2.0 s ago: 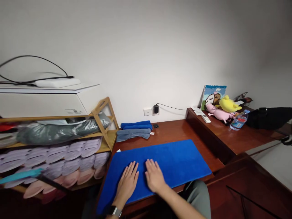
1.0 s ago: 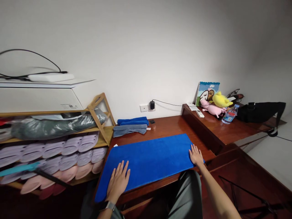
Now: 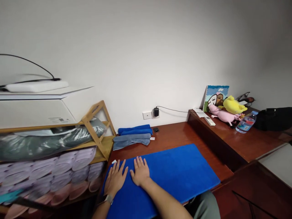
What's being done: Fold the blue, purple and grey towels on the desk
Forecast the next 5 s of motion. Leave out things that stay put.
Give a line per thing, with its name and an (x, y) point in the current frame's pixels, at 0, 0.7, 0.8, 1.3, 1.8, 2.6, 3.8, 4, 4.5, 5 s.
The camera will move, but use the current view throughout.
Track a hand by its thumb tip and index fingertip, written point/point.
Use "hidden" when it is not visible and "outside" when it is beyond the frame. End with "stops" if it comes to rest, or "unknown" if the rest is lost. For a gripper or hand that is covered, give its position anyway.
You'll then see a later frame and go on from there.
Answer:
left hand: (125, 168)/(124, 160) (125, 168)/(122, 160) (125, 168)/(121, 160) (125, 167)/(120, 159) (120, 189)/(118, 178) (141, 166)/(141, 157) (125, 184)/(122, 172) (142, 195)/(144, 181) (122, 200)/(121, 184) (111, 206)/(110, 195)
right hand: (131, 168)/(135, 159) (190, 146)/(194, 143) (190, 146)/(195, 143) (191, 147)/(195, 143) (189, 172)/(189, 164) (142, 165)/(144, 156) (180, 168)/(179, 159) (149, 194)/(147, 180) (194, 165)/(197, 158) (200, 166)/(205, 160)

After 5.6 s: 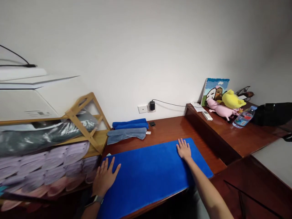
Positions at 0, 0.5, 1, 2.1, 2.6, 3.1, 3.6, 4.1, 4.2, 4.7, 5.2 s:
left hand: (118, 168)/(111, 160) (113, 167)/(108, 159) (119, 163)/(114, 155) (125, 171)/(123, 161) (120, 174)/(118, 165) unknown
right hand: (178, 146)/(179, 140) (184, 145)/(187, 140) (147, 155)/(149, 147) (132, 165)/(134, 155) (189, 144)/(190, 139) (116, 198)/(120, 178) (183, 166)/(186, 157) (181, 156)/(184, 149) (161, 156)/(163, 147) (153, 153)/(156, 145) (188, 143)/(190, 138)

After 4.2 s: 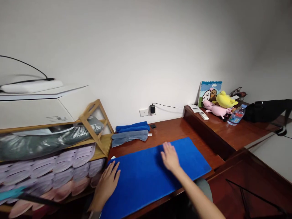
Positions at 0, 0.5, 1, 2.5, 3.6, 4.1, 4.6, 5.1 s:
large blue towel: (153, 172) (153, 172) (153, 172) (162, 163) (124, 193) (120, 191) (105, 197) (79, 196)
left hand: (118, 174)/(118, 164) (123, 169)/(121, 161) (123, 170)/(122, 160) (206, 170)/(208, 169) unknown
right hand: (162, 154)/(164, 145) (155, 152)/(157, 145) (188, 142)/(189, 137) (187, 134)/(184, 133) (107, 171)/(104, 174) (104, 174)/(100, 176) (98, 163)/(100, 163) (144, 142)/(143, 142)

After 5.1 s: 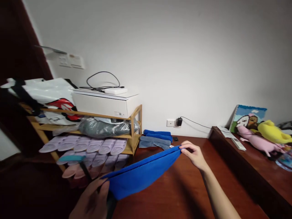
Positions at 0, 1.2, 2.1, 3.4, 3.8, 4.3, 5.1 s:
large blue towel: (143, 174) (208, 195) (182, 179) (185, 181) stops
left hand: (108, 180)/(106, 176) (166, 164)/(159, 163) (164, 152)/(165, 152) (172, 158)/(169, 151) (175, 168)/(172, 160) (174, 173)/(174, 164) (176, 187)/(178, 176)
right hand: (181, 150)/(179, 150) (256, 182)/(256, 183) (194, 155)/(192, 154) (190, 156)/(191, 150) (180, 165)/(181, 158) (186, 170)/(185, 162) (185, 184)/(184, 173)

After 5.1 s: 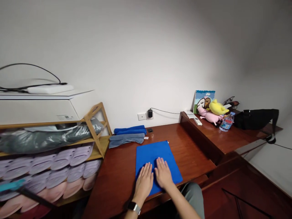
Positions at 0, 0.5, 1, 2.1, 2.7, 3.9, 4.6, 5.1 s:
left hand: (149, 174)/(151, 164) (144, 180)/(142, 170) (152, 179)/(153, 170) (145, 164)/(143, 158) (156, 164)/(158, 156) (140, 155)/(141, 150) (141, 156)/(141, 150) (141, 153)/(141, 147)
right hand: (157, 168)/(157, 159) (172, 168)/(173, 160) (154, 173)/(154, 164) (156, 157)/(158, 151) (151, 158)/(151, 152) (145, 150)/(146, 145) (144, 153)/(145, 147) (170, 147)/(171, 143)

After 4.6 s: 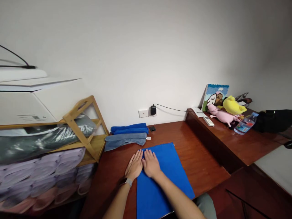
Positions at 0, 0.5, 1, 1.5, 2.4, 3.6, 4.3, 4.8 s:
left hand: (142, 159)/(143, 152) (142, 157)/(142, 149) (145, 181)/(147, 170) (147, 177)/(146, 165) (146, 195)/(147, 179) (148, 166)/(149, 157) (147, 161)/(145, 153) (146, 189)/(148, 176)
right hand: (146, 158)/(147, 150) (176, 150)/(177, 145) (144, 171)/(144, 161) (176, 158)/(177, 150) (174, 171)/(174, 160) (144, 161)/(145, 152) (176, 149)/(177, 143) (149, 187)/(149, 174)

